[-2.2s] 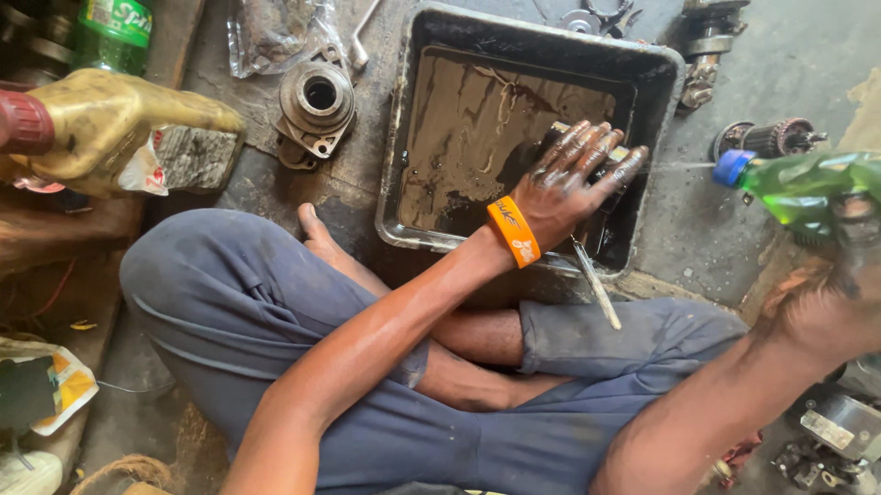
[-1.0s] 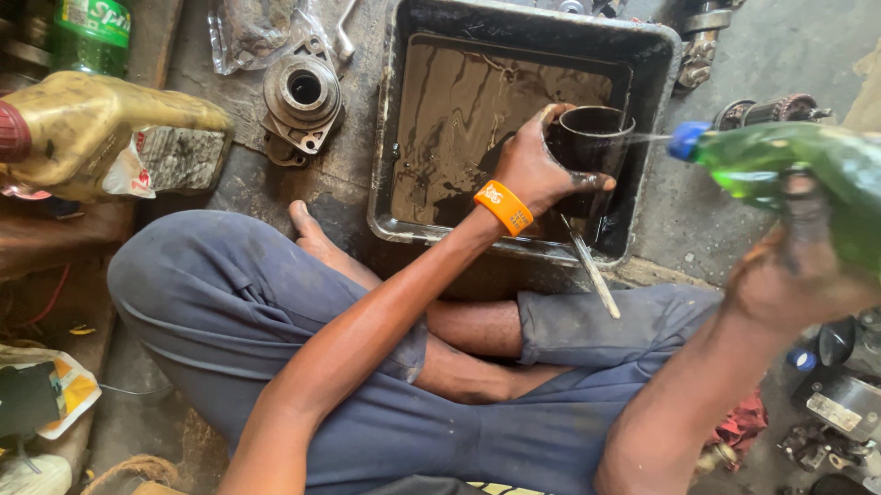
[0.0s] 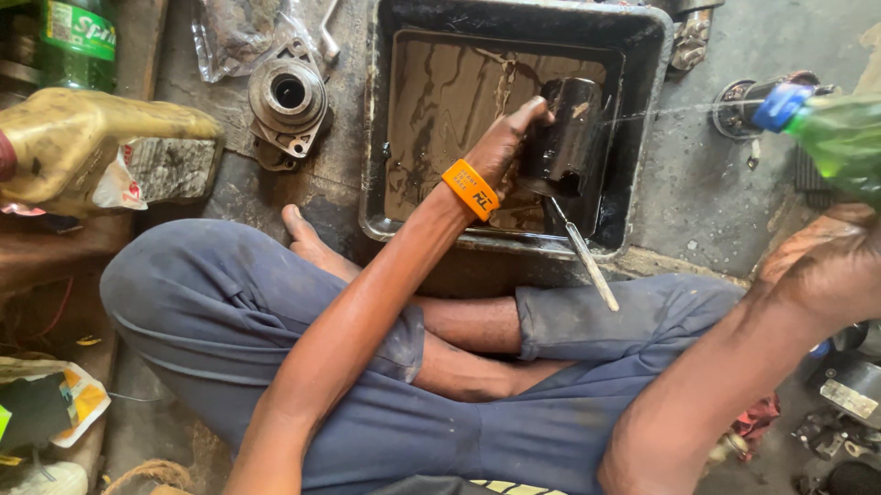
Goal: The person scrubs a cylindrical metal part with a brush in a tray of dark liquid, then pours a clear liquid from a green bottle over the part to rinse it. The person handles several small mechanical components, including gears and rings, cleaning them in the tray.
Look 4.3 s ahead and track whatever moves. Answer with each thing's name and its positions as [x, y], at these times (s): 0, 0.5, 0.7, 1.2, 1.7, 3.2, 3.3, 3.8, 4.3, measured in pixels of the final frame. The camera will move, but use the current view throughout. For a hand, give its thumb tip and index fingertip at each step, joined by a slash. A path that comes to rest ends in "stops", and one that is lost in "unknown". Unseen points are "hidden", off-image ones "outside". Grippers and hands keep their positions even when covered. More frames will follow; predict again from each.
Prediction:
black cylindrical metal housing: [564, 136] [563, 139] [557, 144] [559, 144] [559, 156] [555, 152] [555, 155] [561, 167] [557, 165]
green plastic bottle with blue cap: [840, 140] [832, 157] [829, 155] [819, 151] [823, 132] outside outside [783, 165] [738, 163]
left hand: [540, 102]/[549, 125] [572, 136]/[554, 141] [553, 114]/[557, 138] [545, 116]/[549, 139] [542, 132]/[538, 146] [574, 207]/[548, 104] [579, 211]/[554, 115] [582, 231]/[566, 124] [581, 226]/[561, 112]
right hand: [835, 177]/[853, 161] [839, 183]/[851, 165] [840, 182]/[849, 164] [840, 169]/[840, 154] [835, 163]/[830, 149] outside outside [727, 151]/[815, 108] [673, 158]/[770, 113]

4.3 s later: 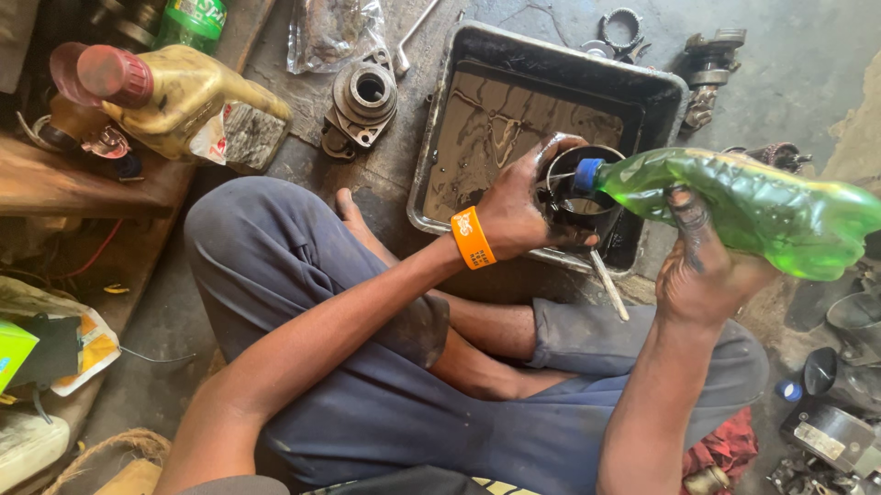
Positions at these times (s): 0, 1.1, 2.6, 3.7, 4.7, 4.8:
black cylindrical metal housing: [581, 190] [581, 165] [585, 191] [594, 208] [590, 203] [589, 198]
green plastic bottle with blue cap: [736, 203] [756, 239] [787, 216] [771, 220] [742, 236] [749, 235]
left hand: [597, 245]/[588, 147] [555, 179]/[601, 123] [573, 224]/[578, 134] [605, 260]/[595, 172] [598, 245]/[595, 150] [591, 234]/[594, 147]
right hand: [682, 194]/[763, 167] [693, 219]/[777, 193] [762, 210]/[823, 199] [739, 216]/[809, 200] [695, 225]/[778, 205] [705, 224]/[778, 206]

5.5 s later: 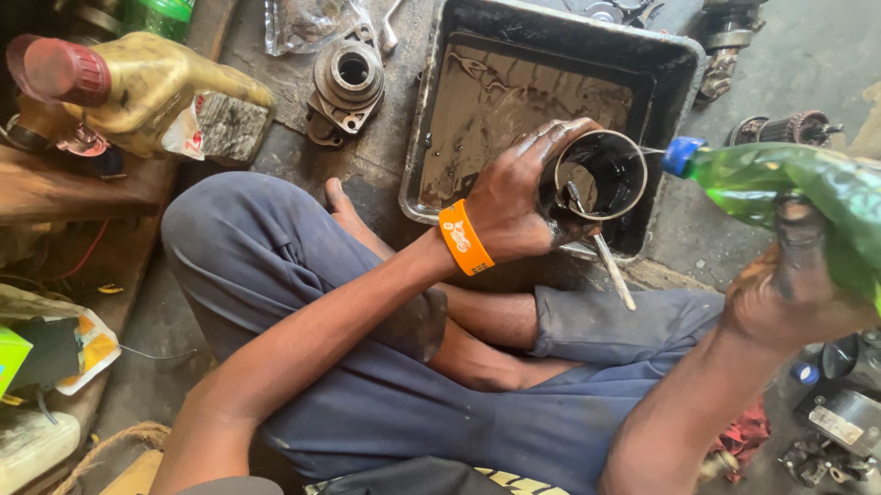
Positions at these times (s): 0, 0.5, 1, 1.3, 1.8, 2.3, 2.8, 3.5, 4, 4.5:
black cylindrical metal housing: [593, 180] [593, 175] [591, 172] [587, 167] [589, 167] [584, 160] [586, 163] [593, 175] [590, 177] [571, 179]
green plastic bottle with blue cap: [798, 197] [772, 227] [787, 229] [781, 231] [793, 208] [798, 199] [793, 196] [779, 200] [767, 210] [793, 153]
left hand: [600, 224]/[597, 124] [552, 199]/[599, 113] [570, 193]/[620, 134] [568, 195]/[613, 129] [558, 198]/[607, 118] [581, 201]/[582, 96] [601, 215]/[580, 104] [604, 227]/[590, 115] [595, 220]/[592, 113] [535, 216]/[584, 127]
right hand: [798, 202]/[845, 182] [741, 230]/[822, 205] [772, 234]/[814, 218] [770, 232]/[827, 213] [792, 215]/[820, 204] [807, 207]/[839, 194] [794, 207]/[822, 187] [775, 203]/[818, 188] [756, 207]/[809, 191] [800, 152]/[774, 140]

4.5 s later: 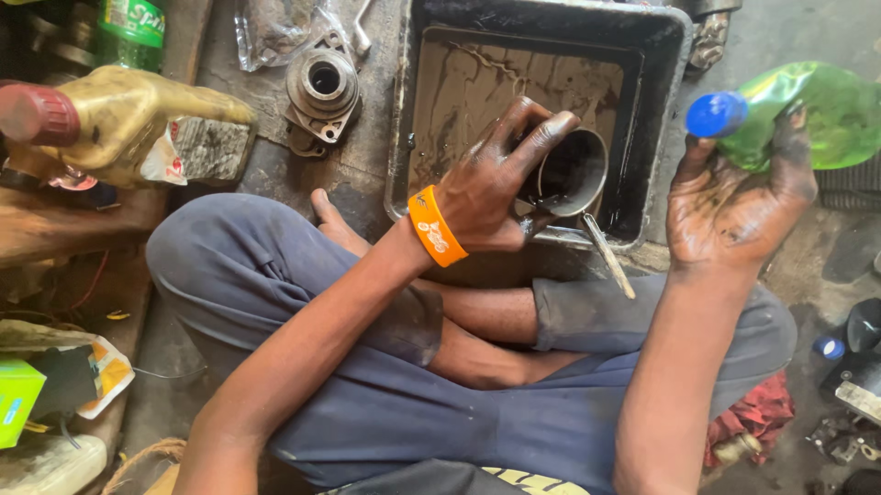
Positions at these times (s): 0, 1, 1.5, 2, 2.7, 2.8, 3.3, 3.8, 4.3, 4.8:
black cylindrical metal housing: [562, 168] [566, 162] [561, 160] [566, 166] [555, 153] [553, 150] [520, 149] [510, 146] [500, 144] [497, 105]
green plastic bottle with blue cap: [798, 118] [759, 172] [706, 186] [751, 171] [762, 174] [762, 171] [777, 134] [761, 134] [680, 184] [707, 148]
left hand: [529, 208]/[570, 113] [584, 205]/[551, 111] [589, 199]/[556, 110] [544, 204]/[577, 120] [536, 193]/[582, 118] [536, 192]/[580, 116] [535, 133]/[490, 120] [475, 97]/[494, 122] [462, 101]/[520, 129] [502, 91]/[517, 99]
right hand: [806, 117]/[778, 106] [755, 191]/[776, 174] [645, 175]/[703, 150] [731, 174]/[777, 154] [766, 174]/[795, 157] [761, 176]/[796, 158] [783, 139]/[771, 115] [790, 151]/[782, 126] [634, 183]/[670, 162] [686, 155]/[699, 140]

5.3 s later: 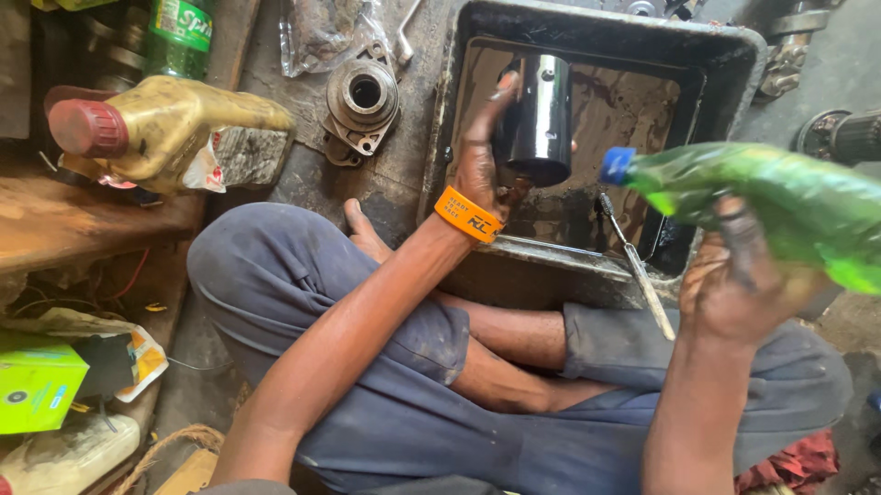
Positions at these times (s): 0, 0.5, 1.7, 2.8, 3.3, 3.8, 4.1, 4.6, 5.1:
black cylindrical metal housing: [535, 118] [535, 112] [533, 108] [554, 132] [552, 153] [554, 156] [558, 154] [567, 144] [580, 145]
green plastic bottle with blue cap: [764, 202] [725, 226] [737, 243] [767, 223] [759, 247] [775, 236] [781, 225] [770, 239] [830, 222]
left hand: [502, 94]/[535, 91] [510, 103]/[536, 99] [507, 91]/[535, 84] [532, 100]/[561, 116] [525, 107]/[583, 153] [523, 111]/[579, 159] [523, 108]/[586, 155] [540, 115]/[571, 136] [601, 179]/[593, 121]
right hand: [732, 203]/[777, 186] [665, 216]/[730, 190] [695, 221]/[776, 199] [755, 237]/[793, 221] [740, 243]/[805, 224] [767, 231]/[824, 217] [779, 231]/[804, 217] [778, 256]/[786, 243] [821, 281]/[834, 272]

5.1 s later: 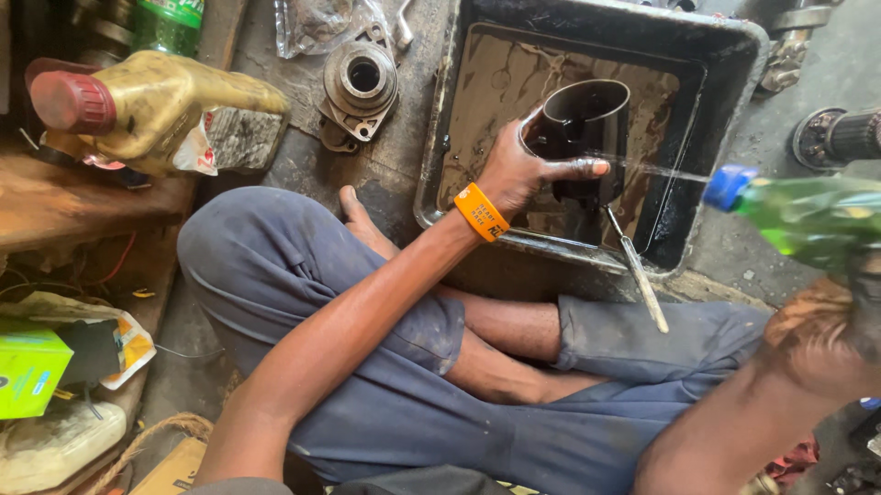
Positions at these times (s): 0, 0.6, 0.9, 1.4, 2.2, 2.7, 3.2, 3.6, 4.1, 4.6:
black cylindrical metal housing: [578, 138] [583, 144] [587, 133] [604, 170] [633, 184] [645, 141] [588, 128] [635, 140] [661, 173] [665, 169]
green plastic bottle with blue cap: [819, 220] [846, 211] [860, 197] [844, 206] outside [820, 213] [786, 238] outside [807, 309] [758, 323]
left hand: [599, 172]/[592, 114] [573, 146]/[563, 127] [588, 182]/[562, 97] [573, 199]/[598, 117] [575, 197]/[636, 130] [611, 172]/[631, 96] [580, 88]/[585, 104] [619, 169]/[643, 86] [634, 193]/[686, 132] [636, 199]/[689, 127]
right hand: [808, 278]/[821, 269] [819, 292]/[841, 285] [816, 295]/[843, 288] [808, 286]/[842, 279] [853, 219]/outside [808, 219]/[814, 194] [793, 245]/[779, 217] outside [740, 270]/[786, 258] [724, 292]/[797, 277]

